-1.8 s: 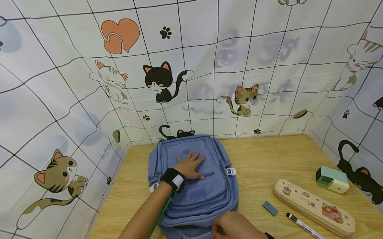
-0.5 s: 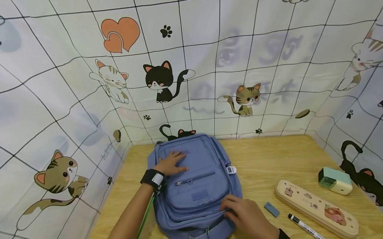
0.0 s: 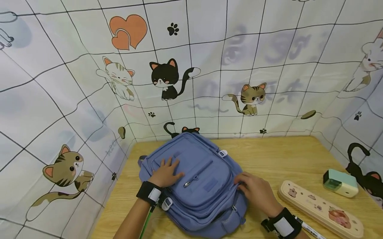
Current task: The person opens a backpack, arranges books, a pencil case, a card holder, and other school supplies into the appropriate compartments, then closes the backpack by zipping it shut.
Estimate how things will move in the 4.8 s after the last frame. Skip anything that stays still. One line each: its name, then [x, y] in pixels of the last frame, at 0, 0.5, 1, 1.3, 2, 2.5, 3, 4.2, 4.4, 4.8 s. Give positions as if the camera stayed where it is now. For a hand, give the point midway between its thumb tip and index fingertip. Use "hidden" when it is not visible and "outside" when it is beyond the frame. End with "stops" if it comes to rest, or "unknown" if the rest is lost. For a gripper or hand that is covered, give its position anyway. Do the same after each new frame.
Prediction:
left hand: [183, 166] [194, 171] [245, 197] [243, 201] [227, 221] [227, 221] [213, 232] [170, 211] [169, 211] [160, 206]
right hand: [239, 186] [241, 179] [246, 189] [242, 187] [237, 189] [226, 210] [229, 211] [233, 211] stops

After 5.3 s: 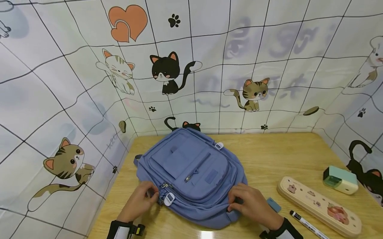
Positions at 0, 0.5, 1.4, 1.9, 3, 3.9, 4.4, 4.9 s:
left hand: [161, 194] [165, 191] [186, 203] [186, 196] [184, 192] [192, 200] stops
right hand: [232, 207] [232, 208] [225, 206] [187, 201] [202, 209] [199, 211] [198, 202] [197, 203]

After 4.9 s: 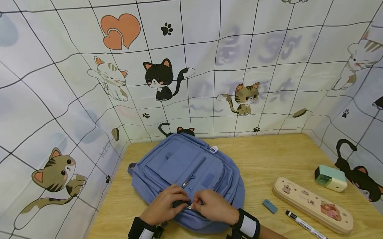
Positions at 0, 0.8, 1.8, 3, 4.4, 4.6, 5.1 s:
left hand: [191, 205] [186, 205] [181, 207] [180, 208] [180, 209] [181, 209] [184, 202]
right hand: [195, 208] [217, 210] [239, 171] [220, 156] [208, 146] [213, 142] [253, 157]

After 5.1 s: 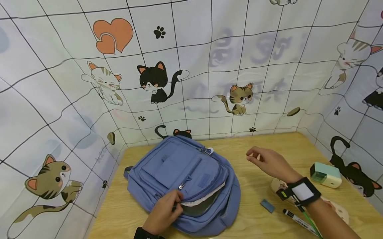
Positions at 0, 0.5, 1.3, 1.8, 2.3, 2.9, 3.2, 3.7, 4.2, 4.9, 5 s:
cream pencil case with cartoon pictures: [310, 202] [310, 202] [296, 190] [251, 178] [197, 177] [181, 176] [181, 176] [188, 171] stops
mint and cream pencil sharpener: [326, 175] [326, 175] [326, 175] [326, 175] [326, 175] [326, 175] [326, 175] [326, 175] [326, 175] [318, 171] [311, 167]
left hand: [181, 203] [183, 193] [192, 195] [181, 172] [172, 157] [176, 163] [177, 164] [178, 165] stops
right hand: [249, 157] [299, 194] [295, 187] [252, 176] [199, 177] [184, 177] [183, 177] [213, 169] [308, 157] [310, 167] [300, 164]

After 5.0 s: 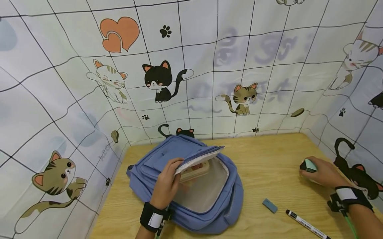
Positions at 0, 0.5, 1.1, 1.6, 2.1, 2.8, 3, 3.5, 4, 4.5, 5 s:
mint and cream pencil sharpener: [315, 169] [221, 173] [196, 193] [197, 192] [199, 192] hidden hidden hidden hidden hidden hidden
left hand: [184, 166] [181, 161] [182, 162] [183, 163] [191, 177] [200, 197] [197, 177] [203, 177] unknown
right hand: [304, 166] [214, 175] [189, 200] [189, 199] [214, 169] [221, 168] [216, 147] [207, 150] [209, 148] [217, 152] [223, 156]

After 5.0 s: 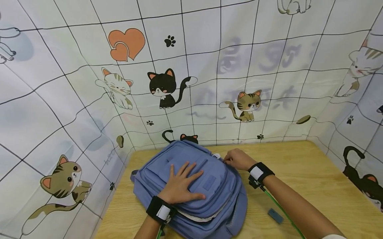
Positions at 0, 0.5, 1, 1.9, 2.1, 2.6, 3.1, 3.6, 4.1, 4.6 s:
right hand: [226, 162] [236, 171] [244, 181] [238, 202] [239, 201] [243, 202] [241, 194] [237, 185] stops

